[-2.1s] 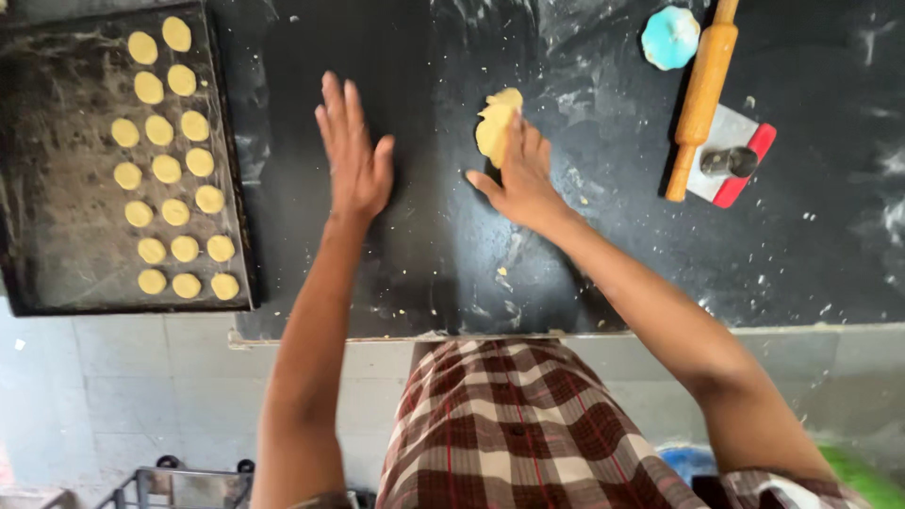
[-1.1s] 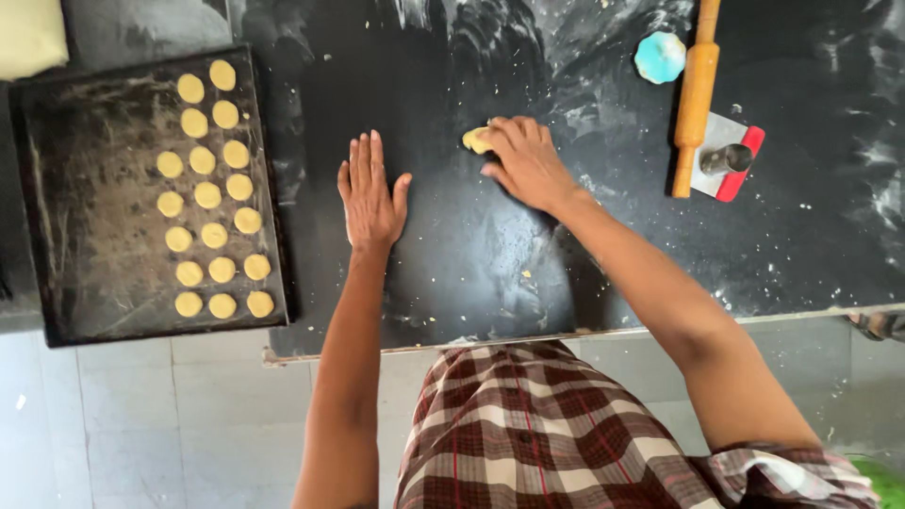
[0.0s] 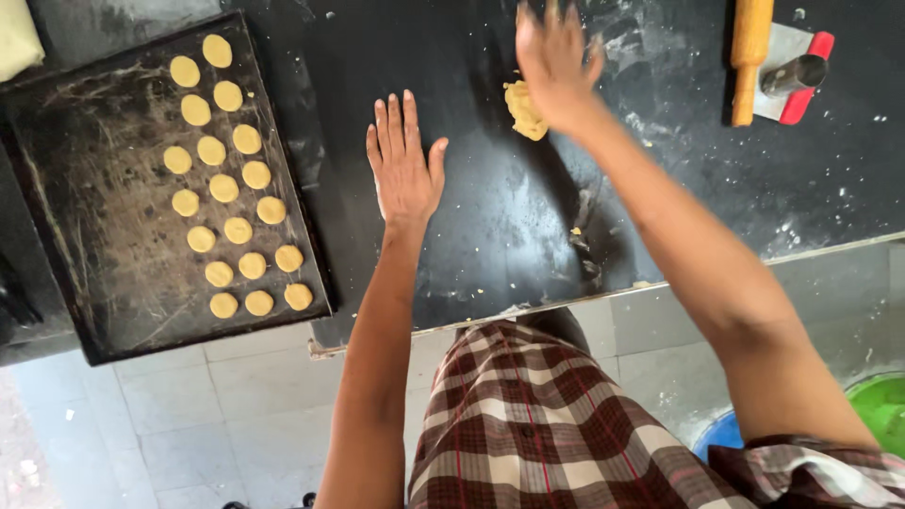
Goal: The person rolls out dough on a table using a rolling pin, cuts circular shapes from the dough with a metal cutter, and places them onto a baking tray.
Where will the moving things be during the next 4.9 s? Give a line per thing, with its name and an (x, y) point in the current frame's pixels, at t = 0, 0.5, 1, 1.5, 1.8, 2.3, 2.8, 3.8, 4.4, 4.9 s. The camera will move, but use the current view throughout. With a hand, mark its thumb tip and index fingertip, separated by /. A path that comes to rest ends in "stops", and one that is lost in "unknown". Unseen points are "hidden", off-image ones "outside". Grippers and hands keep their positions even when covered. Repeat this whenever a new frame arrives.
piece of yellow dough: (526, 110) (534, 92) (521, 40) outside (533, 121) (534, 140) (537, 150) (535, 167) (572, 139) (530, 139)
wooden rolling pin: (752, 17) (752, 17) (752, 17) (752, 17) (752, 17) (752, 17) (752, 17) (752, 17) outside (534, 178)
left hand: (441, 131)/(400, 87) (480, 98)/(434, 51) (431, 113)/(394, 44) (427, 99)/(385, 46) (439, 104)/(400, 50) (438, 148)/(432, 106) (475, 153)/(466, 112) (463, 185)/(441, 124) (609, 129)/(583, 72) (506, 199)/(480, 165)
right hand: (509, 32)/(516, 19) outside (486, 61)/outside outside (540, 112)/(521, 66) (514, 41)/outside (563, 132)/(554, 89) (503, 73)/(530, 5) (748, 5)/outside (564, 195)/(574, 152)

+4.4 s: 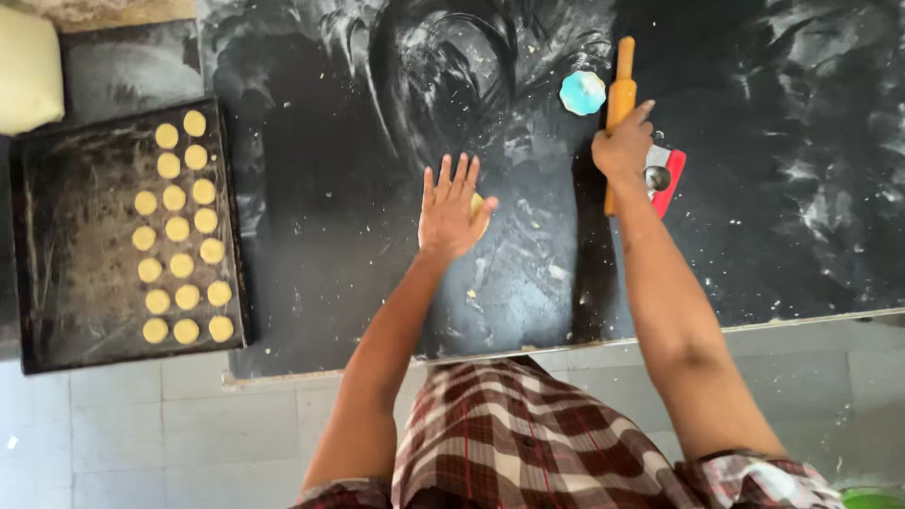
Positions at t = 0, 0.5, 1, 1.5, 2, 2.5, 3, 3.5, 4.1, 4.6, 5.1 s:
piece of yellow dough: (470, 212) (432, 208) (432, 208) (435, 197) (429, 213) (426, 210) (427, 212) (427, 198) (435, 204) (435, 217) (435, 217)
wooden rolling pin: (619, 122) (435, 239) (417, 188) (431, 196) (430, 215) (425, 211) (426, 214) (433, 225) (411, 283) (420, 293) (413, 281)
left hand: (492, 204)/(471, 161) (415, 257)/(395, 228) (386, 170)/(359, 133) (402, 208)/(392, 193) (413, 236)/(396, 201) (410, 234)/(393, 202) (409, 236)/(393, 203) (408, 240)/(395, 220) (386, 294)/(376, 265) (395, 302)/(382, 270) (400, 294)/(378, 264)
right hand: (597, 127)/(656, 91) (452, 251)/(461, 217) (463, 139)/(468, 116) (468, 175)/(466, 153) (439, 235)/(422, 192) (442, 213)/(429, 192) (428, 225)/(408, 195) (419, 187)/(424, 165) (428, 221)/(421, 162) (453, 167)/(461, 140) (426, 176)/(437, 123)

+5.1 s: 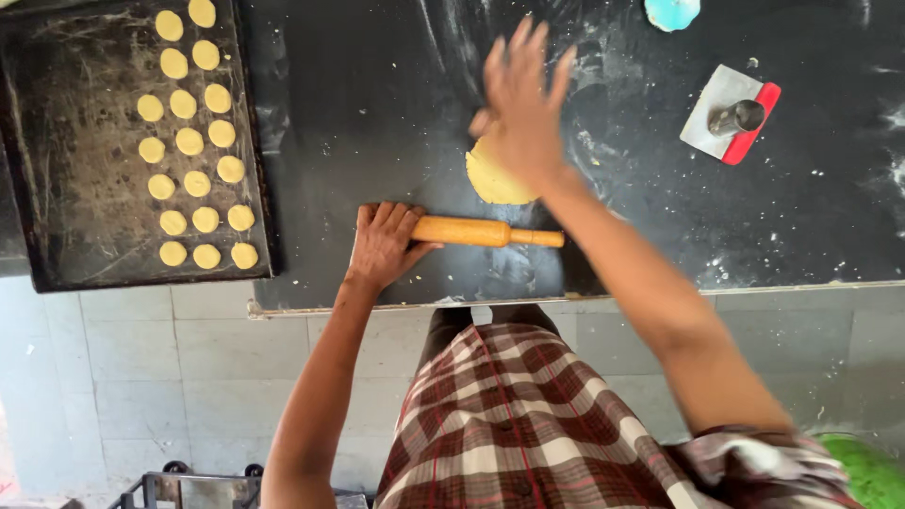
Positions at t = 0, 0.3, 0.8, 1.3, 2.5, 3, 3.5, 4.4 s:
wooden rolling pin: (458, 230) (489, 206) (491, 167) (479, 263) (466, 77) (476, 118) (487, 169) (467, 215)
left hand: (444, 245)/(422, 210) (466, 229)/(441, 200) (473, 182)/(447, 141) (449, 273)/(433, 245) (454, 110)/(421, 92) (439, 107)/(413, 114) (473, 197)/(440, 163) (444, 237)/(420, 206)
right hand: (485, 109)/(507, 43) (516, 146)/(525, 141) (537, 117)/(549, 132) (434, 98)/(459, 38) (509, 29)/(532, 45) (512, 43)/(527, 55) (536, 132)/(546, 138) (535, 232)/(535, 203)

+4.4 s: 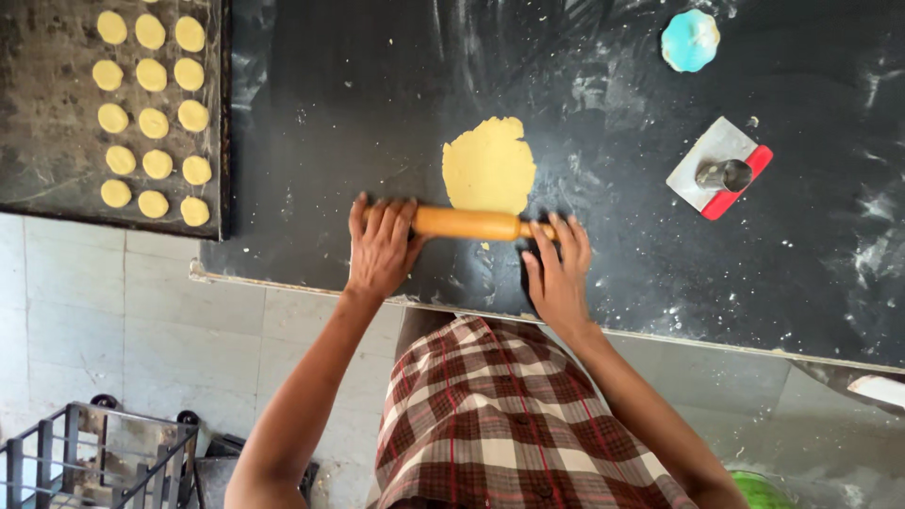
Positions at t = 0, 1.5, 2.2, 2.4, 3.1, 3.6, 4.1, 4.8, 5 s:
wooden rolling pin: (465, 223) (359, 125) (341, 123) (430, 70) (658, 29) (454, 51) stops
turquoise scalloped plastic stamp: (690, 41) (520, 146) (535, 187) (543, 165) (630, 213) stops
round metal cutter: (723, 174) (723, 174) (723, 174) (723, 174) (723, 174) (534, 177) (473, 152) (486, 203) (477, 194)
left hand: (435, 236)/(416, 199) (362, 167)/(337, 123) (352, 152)/(325, 105) (380, 108)/(377, 39) (508, 82)/(523, 12) (357, 162)/(328, 114) (381, 186)/(351, 135) (373, 190)/(370, 164) (372, 175)/(376, 152)
right hand: (530, 250)/(536, 220) (518, 146)/(512, 141) (550, 192)/(551, 190) (541, 185)/(539, 189) (646, 208)/(681, 193) (537, 199)/(535, 189) (490, 169)/(479, 158) (501, 219)/(503, 216) (485, 226)/(479, 208)

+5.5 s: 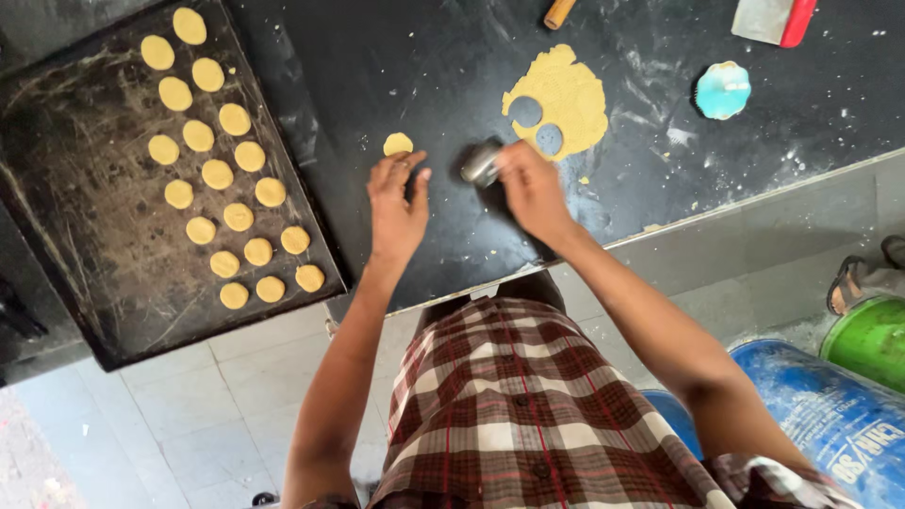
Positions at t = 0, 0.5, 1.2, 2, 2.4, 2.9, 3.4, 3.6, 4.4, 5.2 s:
piece of yellow dough: (557, 102) (557, 102) (557, 102) (557, 102) (557, 102) (557, 102) (557, 102) (557, 102) (557, 102) (529, 148)
round metal cutter: (484, 165) (533, 78) (553, 116) (474, 171) (582, 131) (510, 188) (576, 108) (570, 108) (677, 71) outside
small round dough disc: hidden (428, 199) (366, 191) stops
small round dough disc: hidden hidden (441, 155) (328, 116) stops
small round dough disc: hidden hidden hidden (440, 189) (431, 186) (332, 103) (319, 103) stops
small round dough disc: hidden hidden hidden hidden hidden hidden (468, 206) (458, 218) (370, 254) (370, 254)
left hand: (428, 176)/(423, 155) (429, 201)/(419, 188) (446, 171)/(432, 140) (430, 177)/(422, 154) (433, 183)/(424, 173) (361, 113)/(336, 84) (475, 221)/(467, 196) (464, 231)/(453, 210) (484, 199)/(466, 162) (468, 138)/(451, 102)
right hand: (497, 161)/(500, 162) (542, 116)/(530, 100) (559, 135)/(561, 129) (484, 178)/(486, 176) (587, 159)/(579, 144) (522, 182)/(520, 181) (582, 139)/(573, 124) (575, 126)/(568, 116) (660, 85)/(670, 67) (502, 199)/(498, 134)

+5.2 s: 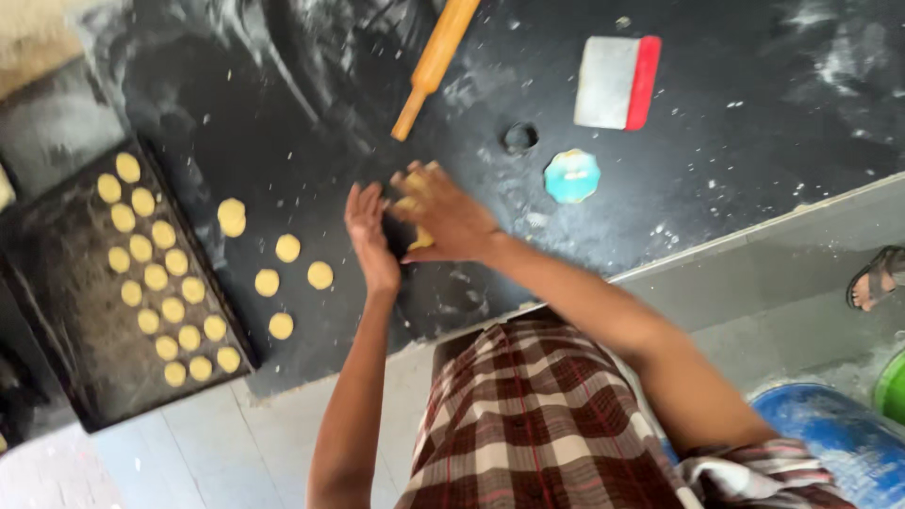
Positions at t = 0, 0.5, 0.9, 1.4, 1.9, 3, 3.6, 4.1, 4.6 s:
piece of yellow dough: (416, 215) (474, 227) (524, 237) (589, 251) (617, 263) hidden (628, 222) (584, 206) hidden
wooden rolling pin: (445, 40) (445, 40) (445, 40) (440, 76) (437, 73) (449, 84) (457, 80) (444, 94) (435, 92)
turquoise scalloped plastic stamp: (571, 175) (571, 175) (637, 135) (680, 67) (680, 67) hidden hidden hidden hidden
metal dough scraper with red handle: (617, 83) (617, 83) (644, 63) (655, 18) hidden hidden hidden hidden hidden
left hand: (357, 216)/(350, 182) (536, 242)/(564, 197) (600, 157)/(650, 108) (458, 138)/(449, 78) (398, 128)/(428, 84) (411, 127)/(432, 94) (426, 111)/(451, 84) (425, 118)/(446, 96) (423, 121)/(441, 101)
right hand: (411, 259)/(397, 203) (479, 283)/(455, 262) (476, 247)/(464, 229) (632, 210)/(592, 237) (638, 253)/(618, 233) (588, 212)/(605, 192) (654, 229)/(635, 223) (593, 228)/(579, 238) (564, 193)/(579, 188)

